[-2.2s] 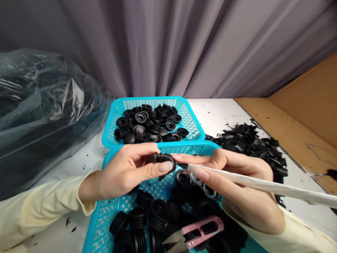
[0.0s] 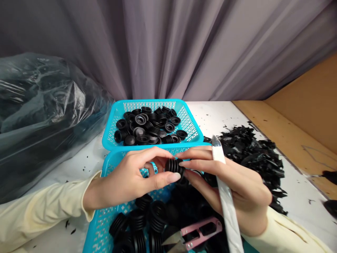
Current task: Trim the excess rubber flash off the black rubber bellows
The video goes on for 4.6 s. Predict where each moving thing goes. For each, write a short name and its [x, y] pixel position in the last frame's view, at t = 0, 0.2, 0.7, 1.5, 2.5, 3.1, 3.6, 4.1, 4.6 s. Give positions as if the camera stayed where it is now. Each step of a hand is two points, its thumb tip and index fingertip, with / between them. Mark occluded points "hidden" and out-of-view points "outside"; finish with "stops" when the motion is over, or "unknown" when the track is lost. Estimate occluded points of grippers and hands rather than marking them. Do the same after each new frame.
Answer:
craft knife with white wrapped handle: [226, 198] [228, 197] [232, 198] [233, 206] [211, 237] [330, 224] [283, 184] [266, 182] [257, 185]
pink thread snips: [193, 235] [193, 235] [193, 235] [193, 235] [184, 233] [253, 203] [208, 161] [206, 161] [200, 163]
black rubber bellows: [174, 169] [175, 170] [174, 174] [174, 171] [178, 176] [160, 159] [160, 157] [165, 162] [165, 164]
left hand: [176, 176]/[176, 163] [178, 176]/[176, 166] [176, 180]/[173, 174] [172, 173]/[173, 163] [163, 167]/[191, 178] [148, 159]/[168, 156] [155, 165]/[160, 154] [162, 175]/[166, 153] [158, 167]/[173, 157]
right hand: [189, 168]/[180, 173] [189, 168]/[182, 172] [189, 171]/[181, 174] [186, 168]/[179, 167] [185, 234]/[182, 223] [243, 177]/[208, 172] [189, 158]/[187, 163] [190, 164]/[196, 166] [185, 166]/[186, 168]

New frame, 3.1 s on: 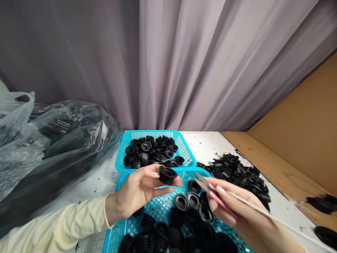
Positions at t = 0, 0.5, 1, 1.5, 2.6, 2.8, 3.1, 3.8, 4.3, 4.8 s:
craft knife with white wrapped handle: [253, 207] [231, 187] [229, 189] [226, 191] [222, 192] [223, 193] [222, 193] [220, 195] stops
pink thread snips: [215, 195] [195, 174] [196, 177] [193, 179] [192, 179] [193, 179] [192, 179] [192, 180] stops
left hand: [160, 175]/[172, 173] [165, 178]/[168, 171] [169, 186]/[171, 171] [166, 180]/[176, 174] [166, 178]/[172, 168] [166, 178]/[172, 167] [166, 179]/[173, 168] [165, 181]/[173, 170] stops
right hand: [214, 184]/[199, 185] [185, 173]/[185, 179] [187, 179]/[191, 182] [184, 182]/[185, 184] [183, 183]/[185, 185] [184, 182]/[184, 183] [184, 181]/[184, 183] [184, 182]/[185, 183] [184, 184]/[189, 188] [184, 184]/[187, 188]

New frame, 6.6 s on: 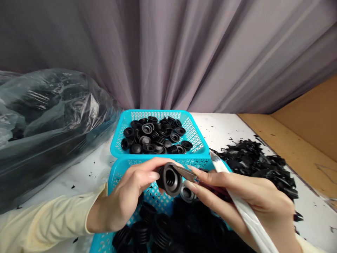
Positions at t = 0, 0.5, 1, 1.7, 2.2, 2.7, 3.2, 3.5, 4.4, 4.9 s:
craft knife with white wrapped handle: [243, 207] [241, 206] [236, 209] [232, 210] [231, 210] [232, 209] [232, 210] [231, 210] [243, 208] [257, 217]
pink thread snips: [201, 182] [199, 182] [197, 187] [193, 190] [194, 191] [194, 188] [194, 189] [195, 190] [203, 184] [211, 186]
black rubber bellows: [169, 179] [168, 181] [165, 187] [161, 191] [161, 191] [163, 187] [162, 188] [162, 190] [161, 181] [172, 181]
left hand: [159, 170]/[182, 165] [161, 169]/[188, 169] [162, 169]/[183, 176] [157, 164]/[172, 191] [158, 164]/[170, 193] [160, 163]/[172, 175] [161, 162]/[166, 179] [163, 161]/[168, 180] [163, 156]/[171, 176] [168, 168]/[177, 169]
right hand: [190, 186]/[192, 183] [189, 187]/[191, 186] [188, 190]/[188, 188] [186, 195]/[183, 189] [185, 197]/[184, 193] [185, 194]/[184, 189] [185, 195]/[184, 189] [184, 195]/[183, 189] [191, 186]/[192, 179] [199, 189]/[194, 186]

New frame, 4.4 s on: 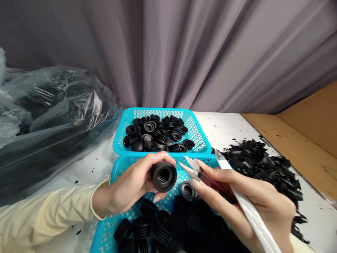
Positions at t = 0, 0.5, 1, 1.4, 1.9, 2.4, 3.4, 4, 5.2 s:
craft knife with white wrapped handle: [245, 204] [260, 213] [265, 211] [273, 208] [254, 210] [248, 212] [246, 215] stops
pink thread snips: [205, 180] [213, 182] [215, 180] [216, 187] [204, 194] [202, 197] [202, 200] stops
black rubber bellows: [163, 176] [174, 177] [166, 179] [161, 178] [162, 184] [160, 185] stops
left hand: [165, 152]/[173, 172] [171, 163]/[179, 164] [172, 175]/[177, 175] [169, 176]/[174, 178] [173, 185]/[173, 182] [173, 187]/[172, 184] [173, 193]/[169, 186] [172, 195]/[171, 188] [172, 193]/[170, 186]
right hand: [193, 183]/[195, 176] [201, 185]/[197, 182] [201, 180]/[198, 176] [198, 192]/[198, 190] [193, 200]/[191, 198] [192, 202]/[187, 197] [193, 205]/[186, 195] [194, 205]/[187, 198] [194, 203]/[189, 197]

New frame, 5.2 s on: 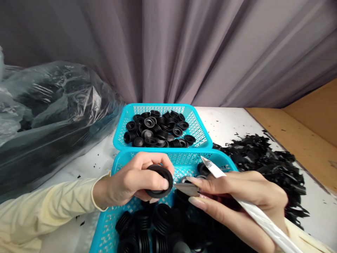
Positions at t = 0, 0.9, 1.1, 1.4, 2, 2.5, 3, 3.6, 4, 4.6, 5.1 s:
craft knife with white wrapped handle: [247, 207] [246, 207] [244, 208] [239, 209] [240, 210] [235, 210] [242, 208] [238, 208] [240, 208] [240, 209] [242, 209]
left hand: [172, 186]/[169, 179] [171, 187]/[169, 180] [171, 187]/[169, 180] [171, 186]/[169, 180] [170, 188]/[169, 183] [169, 187]/[169, 181] [171, 187]/[169, 180] [169, 191]/[169, 181] stops

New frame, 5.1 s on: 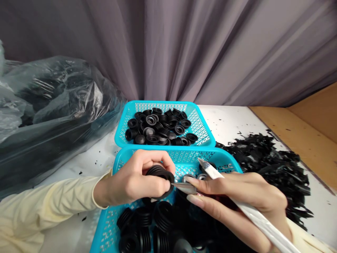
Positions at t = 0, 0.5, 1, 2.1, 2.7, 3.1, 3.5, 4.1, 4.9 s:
craft knife with white wrapped handle: [245, 209] [246, 209] [245, 209] [241, 209] [248, 207] [282, 222] [263, 221] outside hidden
pink thread snips: [201, 193] [201, 194] [200, 195] [200, 195] [203, 191] [220, 163] [220, 163] [220, 210] hidden
black rubber bellows: hidden hidden hidden hidden hidden hidden hidden [130, 207] outside
left hand: [171, 189]/[170, 181] [170, 188]/[170, 181] [168, 191]/[171, 181] [167, 189]/[169, 182] [171, 181]/[171, 176] [158, 189]/[158, 198] [162, 143]/[172, 132] [127, 219]/[141, 209] unknown
right hand: [193, 195]/[185, 192] [194, 196]/[185, 188] [192, 195]/[184, 187] [194, 197]/[186, 191] [193, 194]/[188, 187] [208, 163]/[207, 157] [211, 162]/[207, 155] unknown

